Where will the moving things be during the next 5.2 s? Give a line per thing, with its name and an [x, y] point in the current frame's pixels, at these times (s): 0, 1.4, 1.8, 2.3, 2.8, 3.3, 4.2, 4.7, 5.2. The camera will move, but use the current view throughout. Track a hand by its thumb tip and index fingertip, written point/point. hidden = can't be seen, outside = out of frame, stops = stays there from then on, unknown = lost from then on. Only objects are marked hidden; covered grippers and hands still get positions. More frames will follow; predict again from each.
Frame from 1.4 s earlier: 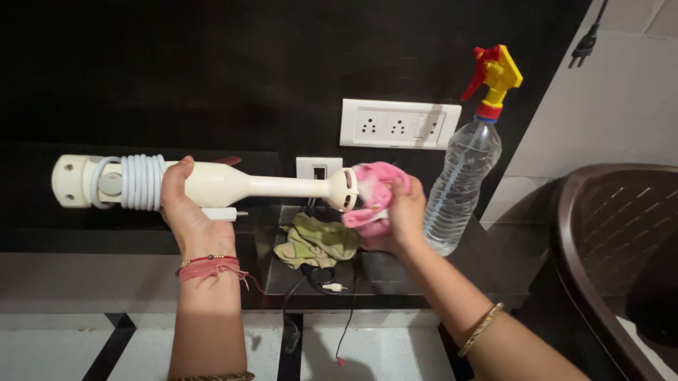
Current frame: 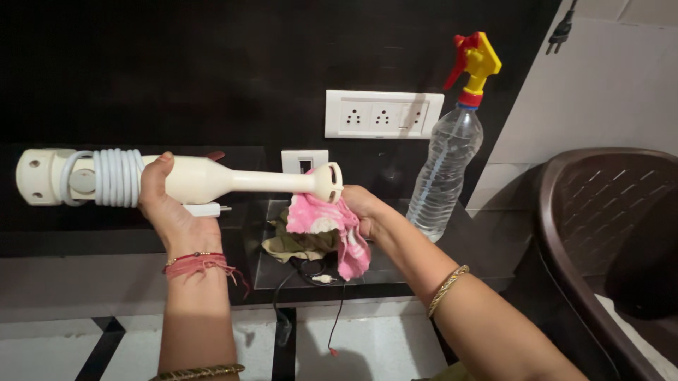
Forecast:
pink patterned cloth: [331, 224] [338, 180] [302, 156] [307, 209] [323, 192] [299, 193] [290, 185] [321, 207] [322, 218]
left hand: [166, 158]/[171, 152] [156, 160]/[160, 159] [156, 160]/[160, 158] [170, 162]/[172, 158] [168, 159]/[168, 160] [167, 160]/[167, 165] [155, 163]/[156, 167] [157, 168]/[164, 163] [159, 162]/[159, 153]
right hand: [319, 194]/[314, 199] [326, 200]/[336, 163] [296, 173]/[301, 131] [283, 220]/[294, 202] [288, 217]/[291, 206] [258, 196]/[246, 168] [305, 196]/[296, 170] [314, 210]/[315, 185] [294, 230]/[311, 202]

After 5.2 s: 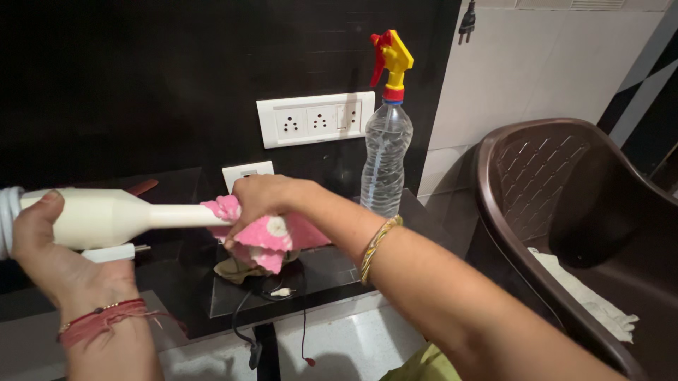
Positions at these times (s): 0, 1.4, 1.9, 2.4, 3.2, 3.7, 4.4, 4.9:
cream hand blender with wrapped cord: [106, 218] [91, 215] [112, 214] [82, 219] [88, 206] [124, 200] [78, 211] [87, 218]
pink patterned cloth: [265, 231] [232, 214] [239, 190] [208, 199] [229, 190] [241, 197] [240, 206] [238, 202]
left hand: [50, 203]/[54, 193] [34, 201]/[36, 193] [67, 199]/[70, 193] [30, 203]/[30, 205] [44, 199]/[33, 177] [92, 185]/[49, 174] [39, 206]/[45, 197] [41, 207]/[42, 206]
right hand: [235, 248]/[252, 216] [212, 231]/[218, 194] [172, 215]/[150, 181] [229, 215]/[212, 181] [232, 161]/[236, 182] [233, 183]/[243, 188] [233, 170]/[226, 181] [242, 170]/[240, 168]

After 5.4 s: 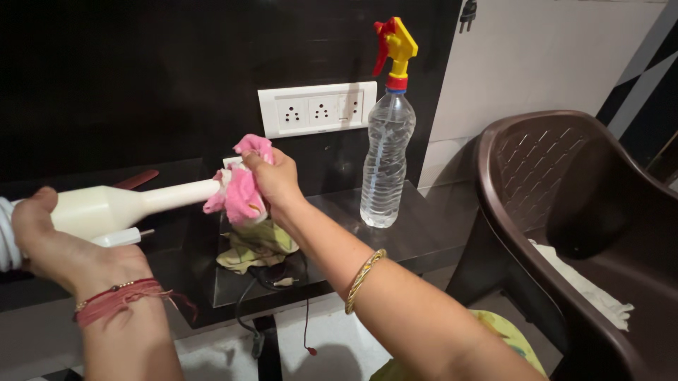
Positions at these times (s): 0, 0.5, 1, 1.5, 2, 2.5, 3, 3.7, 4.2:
cream hand blender with wrapped cord: [95, 212] [102, 200] [118, 205] [101, 210] [111, 210] [70, 215] [83, 213] stops
pink patterned cloth: [240, 186] [234, 200] [234, 202] [228, 206] [226, 209] [287, 210] [287, 229] [287, 232] [298, 234]
left hand: [46, 197]/[50, 200] [50, 187]/[54, 177] [68, 187]/[76, 181] [48, 196]/[52, 189] [63, 195]/[64, 189] [9, 200]/[13, 198] [27, 201]/[27, 198] [37, 203]/[35, 202] [35, 198]/[32, 197]
right hand: [245, 152]/[239, 151] [213, 168]/[227, 159] [187, 225]/[183, 177] [228, 217]/[230, 182] [247, 161]/[259, 178] [300, 184]/[300, 170] [295, 207]/[292, 193] [256, 224]/[285, 213] [287, 191]/[286, 172]

